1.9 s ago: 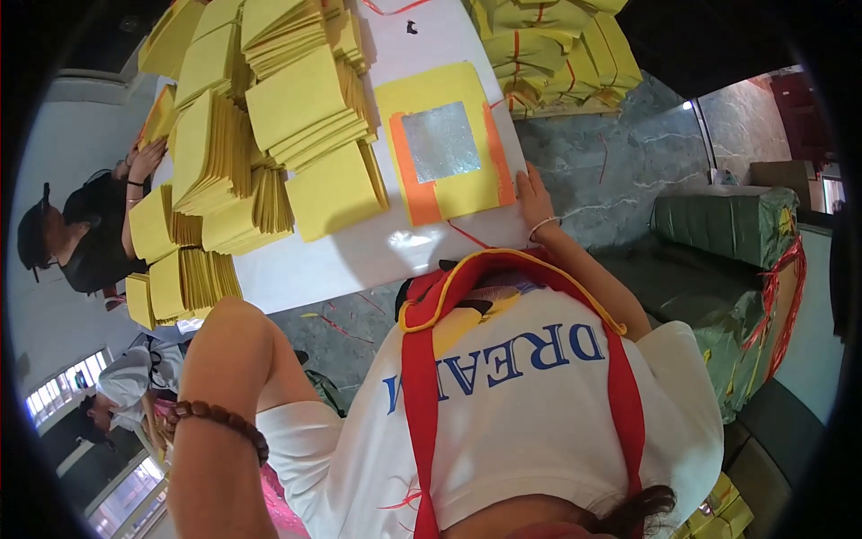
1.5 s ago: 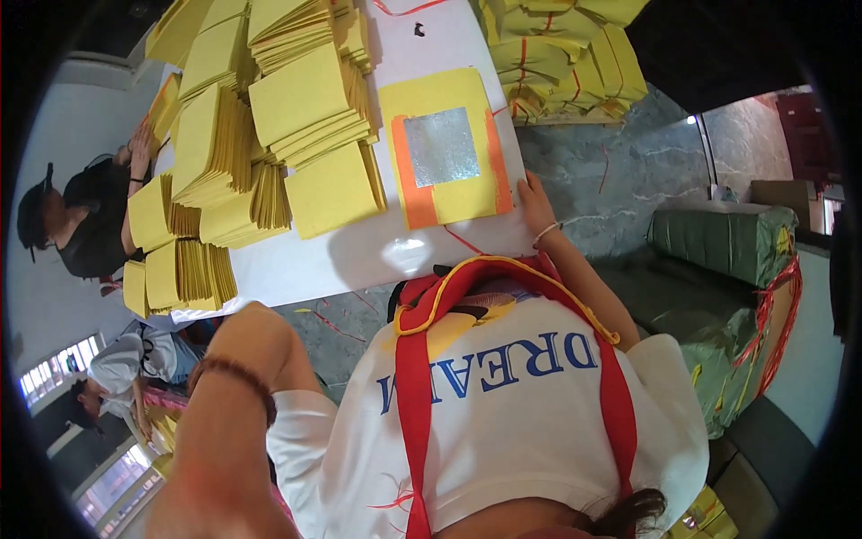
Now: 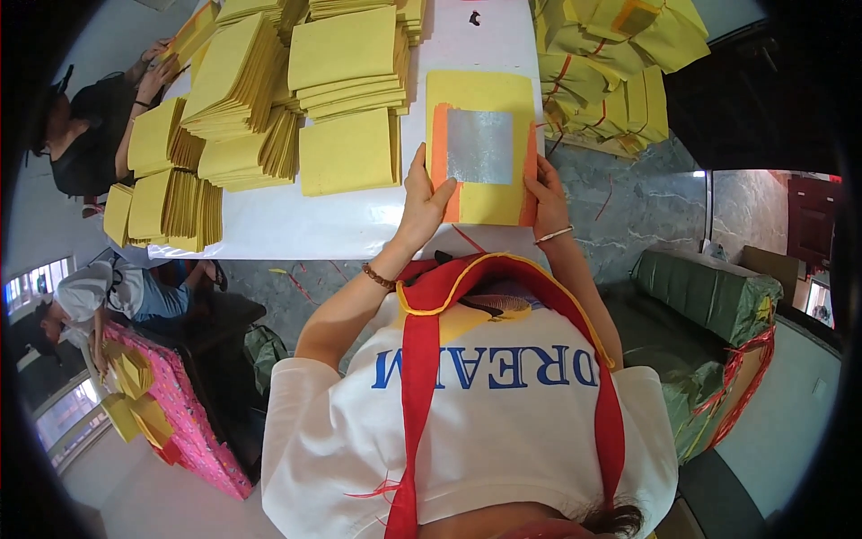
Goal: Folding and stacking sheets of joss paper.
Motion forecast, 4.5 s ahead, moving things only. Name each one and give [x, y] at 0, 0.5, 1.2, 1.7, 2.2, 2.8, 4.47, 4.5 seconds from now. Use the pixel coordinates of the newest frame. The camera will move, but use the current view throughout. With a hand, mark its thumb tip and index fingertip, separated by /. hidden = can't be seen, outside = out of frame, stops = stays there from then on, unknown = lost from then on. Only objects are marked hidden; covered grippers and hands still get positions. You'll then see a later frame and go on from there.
left hand: [453, 180]/[422, 147] [437, 202]/[441, 179] [454, 216]/[453, 204] [446, 186]/[442, 185] [442, 181]/[439, 187] [441, 176]/[440, 184] [444, 229]/[463, 200] [444, 229]/[462, 199]
right hand: [527, 172]/[532, 152] [556, 182]/[560, 166] [520, 194]/[518, 184] [554, 181]/[523, 177] [556, 179]/[528, 166] [522, 190]/[524, 169] stops

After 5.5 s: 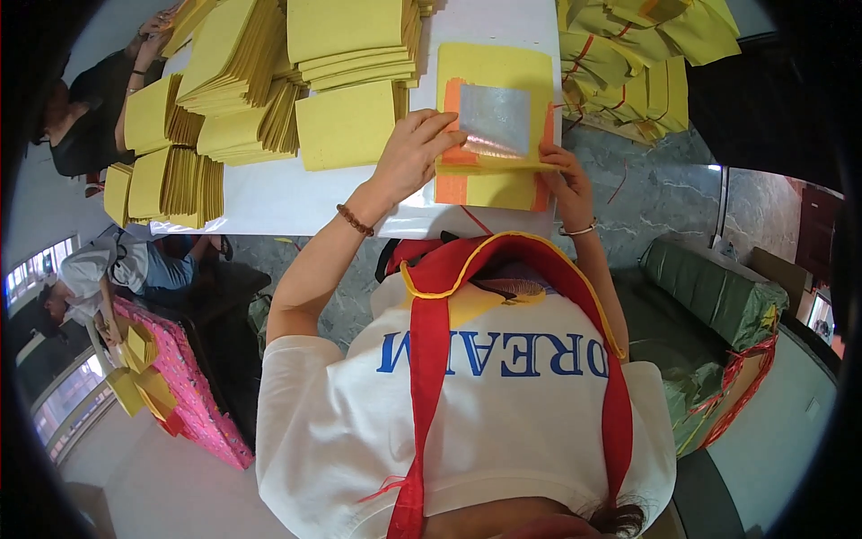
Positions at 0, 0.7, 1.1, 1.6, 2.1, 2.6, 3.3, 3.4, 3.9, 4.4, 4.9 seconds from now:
yellow joss paper sheet with foil: [494, 127] [493, 138] [489, 134] [491, 134] [490, 133] [490, 132] [351, 123] [349, 122] [355, 128] [351, 126] [346, 123]
left hand: [436, 152]/[462, 134] [445, 155]/[440, 160] [444, 140]/[438, 144] [463, 136]/[461, 109] [498, 156]/[500, 123] [499, 171]/[514, 136] [343, 147]/[361, 116] [343, 147]/[362, 117] [367, 159]/[366, 127] [369, 145]/[362, 119] [461, 198]/[470, 173]
right hand: [543, 170]/[542, 155] [535, 164]/[547, 139] [529, 157]/[536, 135] [531, 157]/[537, 133] [513, 175]/[528, 134] [558, 153]/[549, 130] [538, 164]/[540, 142] [535, 166]/[536, 146] [532, 169]/[532, 148] [544, 167]/[546, 149] [538, 170]/[535, 156]

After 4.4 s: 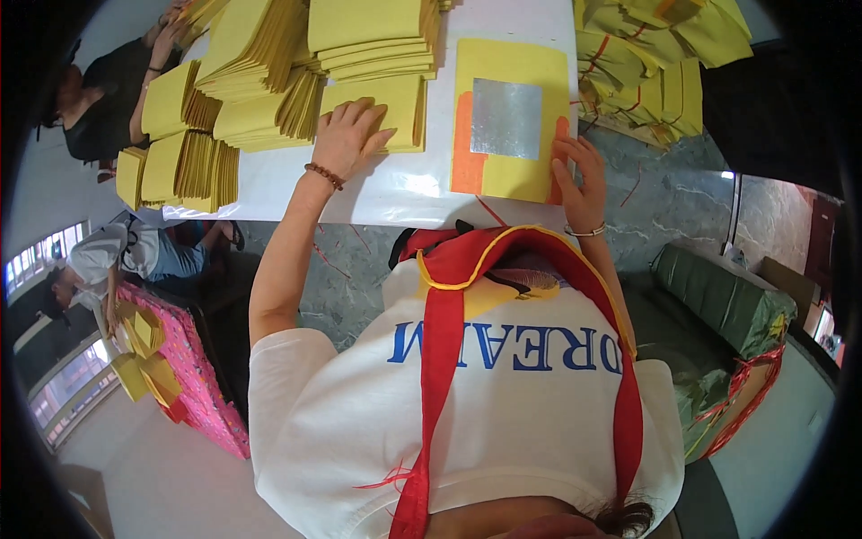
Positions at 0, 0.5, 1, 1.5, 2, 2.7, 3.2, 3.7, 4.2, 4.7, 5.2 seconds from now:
left hand: [387, 134]/[381, 109] [477, 189]/[487, 164] [472, 185]/[480, 171] [469, 165]/[466, 163] [469, 158]/[465, 163] [466, 153]/[466, 157] [456, 145]/[484, 123] [467, 147]/[456, 149] [467, 128]/[460, 130] [483, 126]/[479, 92] [523, 169]/[533, 126]
right hand: [560, 162]/[562, 144] [554, 165]/[552, 151] [579, 154]/[555, 151] [584, 153]/[555, 148] [582, 155]/[556, 148] [549, 175]/[552, 151] [559, 168]/[563, 150] [544, 182]/[548, 160] [554, 155]/[558, 135] [549, 154]/[555, 136] [521, 184]/[534, 146]

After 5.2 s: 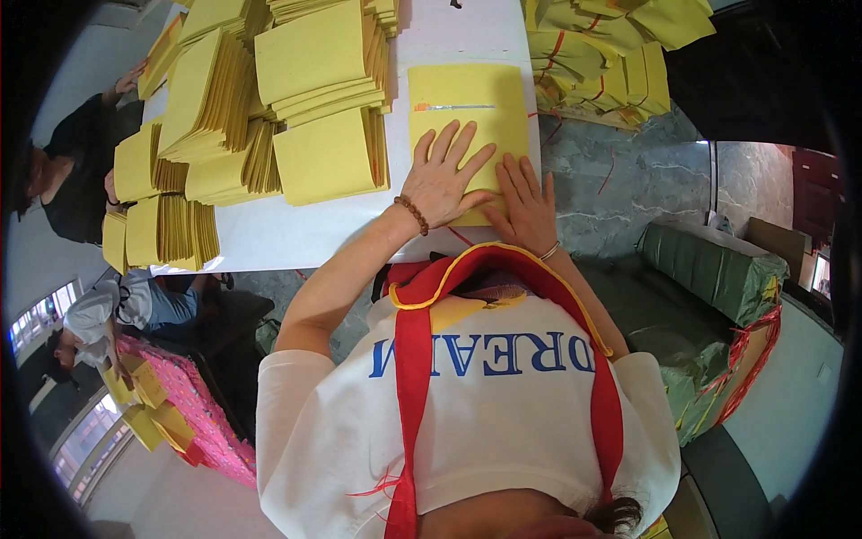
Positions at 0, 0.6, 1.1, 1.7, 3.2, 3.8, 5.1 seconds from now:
yellow joss paper sheet with foil: [469, 150] [470, 150] [333, 155] [333, 156] [325, 155] stops
left hand: [488, 192]/[492, 148] [461, 173]/[473, 134] [318, 179]/[334, 148] [335, 196]/[338, 153] [437, 193]/[436, 192] [430, 182]/[441, 152] [427, 169]/[408, 132]
right hand: [487, 207]/[496, 168] [543, 188]/[567, 154] [525, 186]/[537, 156] [512, 197]/[517, 168] [539, 174]/[513, 173] [516, 185]/[515, 168] [510, 171]/[517, 142]

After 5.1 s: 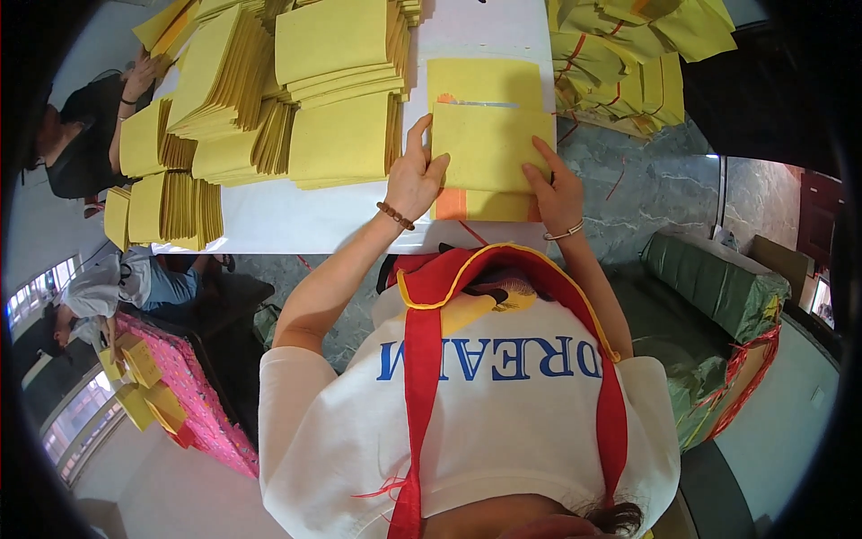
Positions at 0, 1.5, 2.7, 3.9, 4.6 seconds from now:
yellow joss paper sheet with foil: [490, 148] [493, 138] [341, 136] [330, 136] [330, 136]
left hand: [442, 159]/[425, 121] [491, 170]/[503, 137] [364, 169]/[354, 135] [453, 181]/[451, 182] [438, 165]/[460, 138]
right hand: [526, 168]/[534, 139] [534, 198]/[576, 162] [519, 195]/[519, 175] [564, 171]/[529, 167] [538, 174]/[533, 157]

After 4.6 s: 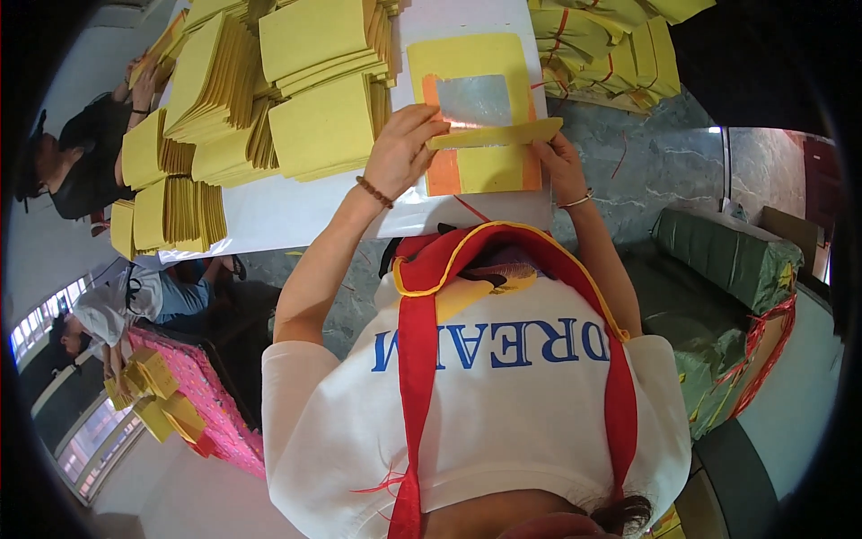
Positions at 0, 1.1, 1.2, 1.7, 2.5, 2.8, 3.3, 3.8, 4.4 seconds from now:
yellow joss paper sheet with foil: [481, 119] [478, 126] [478, 126] [477, 124] [479, 127] [478, 126] [353, 109] [333, 134] [323, 126]
left hand: [430, 144]/[448, 115] [437, 147]/[413, 112] [436, 144]/[411, 109] [469, 129]/[464, 97] [498, 161]/[496, 118] [494, 170]/[499, 121] [339, 140]/[348, 94] [351, 171]/[347, 130] [344, 128]/[339, 112]
right hand: [532, 147]/[526, 131] [526, 141]/[536, 114] [524, 140]/[533, 113] [524, 136]/[534, 112] [506, 159]/[513, 126] [534, 146]/[521, 120] [541, 158]/[556, 129] [533, 155]/[536, 133] [529, 152]/[518, 132]

